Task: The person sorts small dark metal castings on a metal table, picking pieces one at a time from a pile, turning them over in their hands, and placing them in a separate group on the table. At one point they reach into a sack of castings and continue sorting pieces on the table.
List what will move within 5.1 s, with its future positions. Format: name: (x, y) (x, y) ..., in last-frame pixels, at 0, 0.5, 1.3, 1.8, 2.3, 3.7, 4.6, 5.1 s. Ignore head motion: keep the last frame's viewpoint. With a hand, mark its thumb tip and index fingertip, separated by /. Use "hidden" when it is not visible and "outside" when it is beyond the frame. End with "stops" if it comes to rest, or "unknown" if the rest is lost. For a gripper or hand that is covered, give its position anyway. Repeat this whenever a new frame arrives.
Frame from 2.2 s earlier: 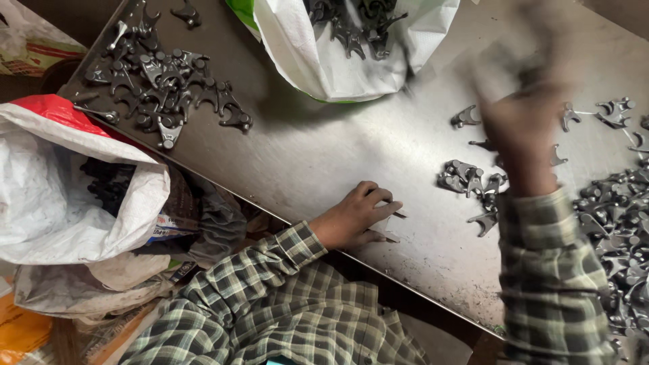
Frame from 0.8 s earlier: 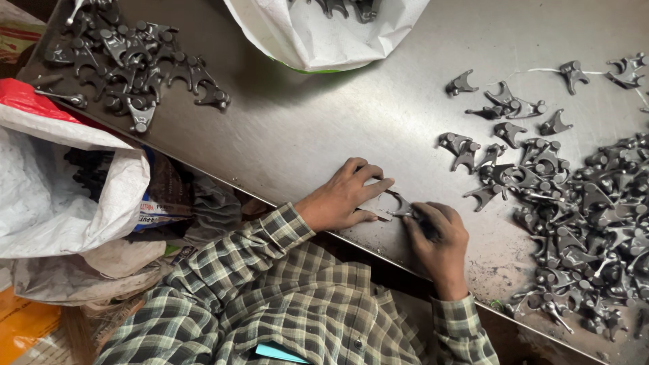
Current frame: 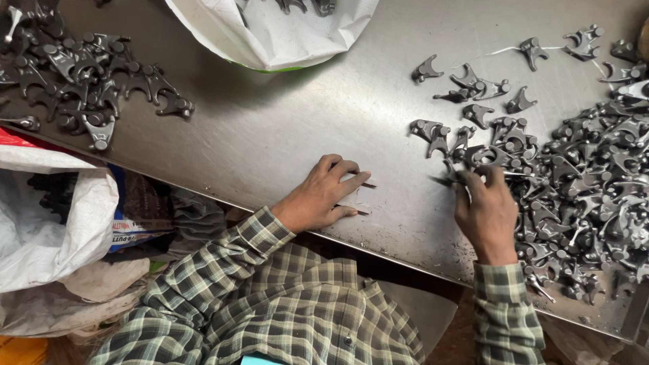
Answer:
forked metal casting: (458, 174) (404, 206) hidden hidden hidden hidden hidden hidden
forked metal casting: hidden hidden (489, 184) (441, 183) (422, 193) hidden hidden hidden
forked metal casting: hidden hidden hidden hidden hidden (480, 168) (387, 195) (389, 194)
right hand: (458, 188)/(464, 176) (406, 217)/(415, 197) (478, 172)/(483, 178) (426, 201)/(433, 191) (427, 202)/(433, 185) (483, 169)/(474, 150) (393, 206)/(401, 191) (388, 202)/(401, 190)

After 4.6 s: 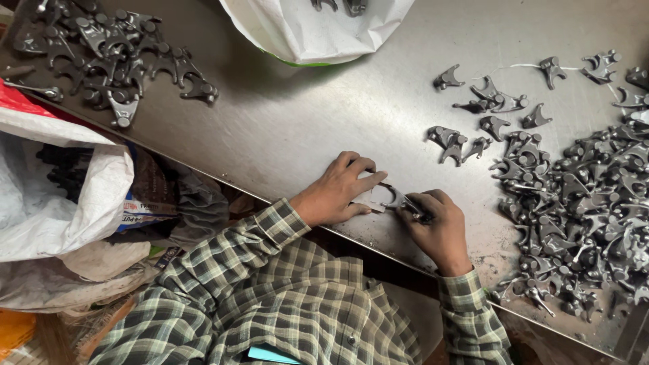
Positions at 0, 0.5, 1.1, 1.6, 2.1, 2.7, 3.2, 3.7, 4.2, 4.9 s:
forked metal casting: (439, 135) (439, 135) (439, 135) (439, 135) (439, 135) (439, 135) (439, 135) (439, 135) (439, 135) (436, 191)
right hand: (402, 211)/(410, 197) (397, 206)/(410, 196) (429, 293)/(422, 274) (416, 105)/(431, 64) (399, 208)/(406, 190) (392, 203)/(398, 188) (400, 204)/(406, 191) (451, 205)/(455, 194) (444, 114)/(459, 89) (442, 197)/(454, 180)

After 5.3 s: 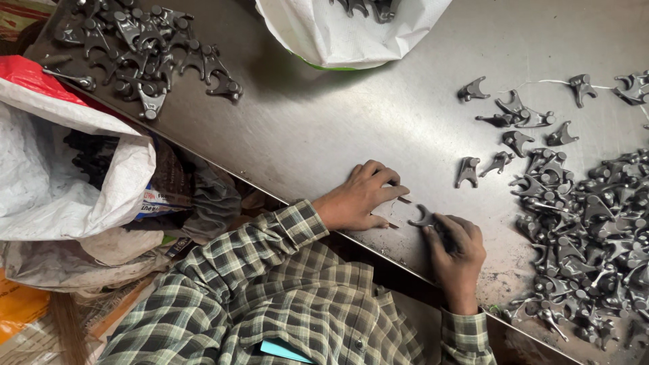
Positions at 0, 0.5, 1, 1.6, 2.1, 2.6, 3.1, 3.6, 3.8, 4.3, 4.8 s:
forked metal casting: (467, 171) (467, 171) (471, 195) (436, 233) (435, 227) hidden hidden hidden hidden hidden hidden
forked metal casting: hidden hidden hidden hidden hidden (535, 204) (465, 213) (414, 220) (413, 220) hidden hidden
forked metal casting: hidden hidden hidden hidden hidden hidden (480, 229) (478, 245) (478, 245) (478, 245) (448, 237)
right hand: (429, 229)/(439, 214) (440, 220)/(443, 210) (471, 194)/(463, 170) (430, 239)/(442, 225) (423, 237)/(432, 217) (547, 204)/(551, 189) (463, 217)/(472, 209) (419, 231)/(422, 210) (419, 231)/(423, 211) (496, 259)/(497, 264) (445, 246)/(459, 235)

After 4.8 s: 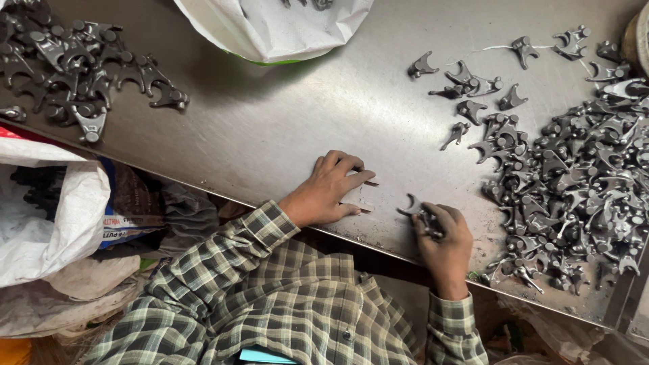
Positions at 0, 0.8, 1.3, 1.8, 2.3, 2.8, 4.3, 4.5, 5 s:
forked metal casting: (455, 134) (455, 134) (455, 134) (455, 134) (442, 158) (403, 188) hidden hidden hidden
forked metal casting: (421, 66) (421, 66) (421, 66) (421, 66) (421, 66) (421, 66) (421, 66) (421, 66) (405, 76)
left hand: (357, 215)/(371, 176) (358, 213)/(373, 175) (364, 212)/(379, 174) (364, 211)/(380, 172) (364, 214)/(377, 173) (360, 216)/(374, 174) (357, 225)/(371, 183) (353, 232)/(367, 189) (352, 222)/(368, 180)
right hand: (417, 218)/(429, 206) (446, 220)/(440, 203) (556, 176)/(552, 156) (501, 108)/(488, 115) (459, 149)/(466, 162) (408, 199)/(417, 182) outside/(590, 3) outside/(574, 14) (384, 52)/(420, 19)

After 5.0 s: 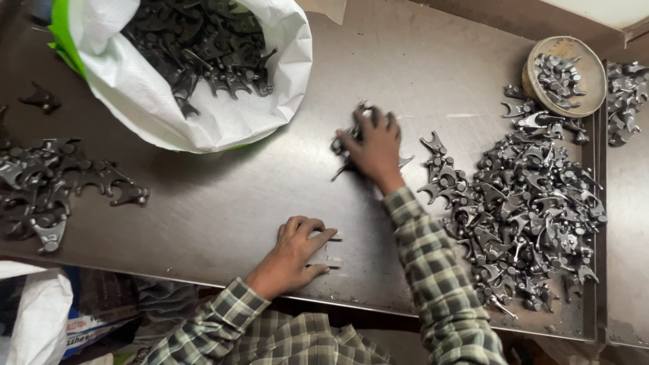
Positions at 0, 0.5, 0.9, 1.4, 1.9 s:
forked metal casting: (343, 144) (320, 189) stops
thin white string: (419, 104) (419, 104) (420, 125) (422, 149) hidden
left hand: (327, 275)/(334, 232) (329, 270)/(334, 225) (350, 219)/(345, 190) (423, 156)/(411, 160) (489, 169)/(497, 165)
right hand: (324, 124)/(350, 93) (353, 206)/(363, 180) (403, 262)/(421, 244) (391, 264)/(402, 258) (394, 261)/(403, 255)

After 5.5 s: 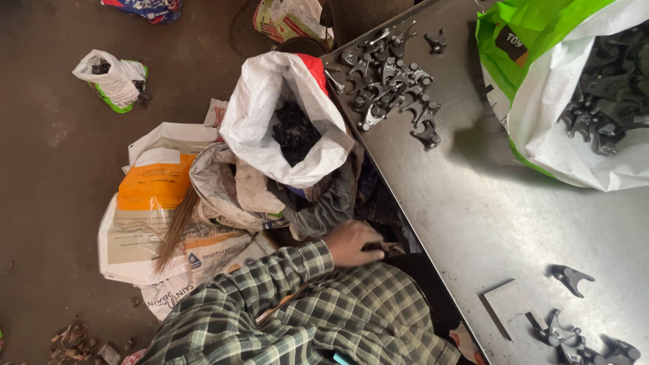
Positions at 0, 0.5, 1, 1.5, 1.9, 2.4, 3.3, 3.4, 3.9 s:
left hand: (385, 258)/(383, 237) (394, 277)/(394, 268) (407, 296)/(393, 284) (477, 335)/(508, 304) (487, 341)/(533, 320) (481, 343)/(526, 320) stops

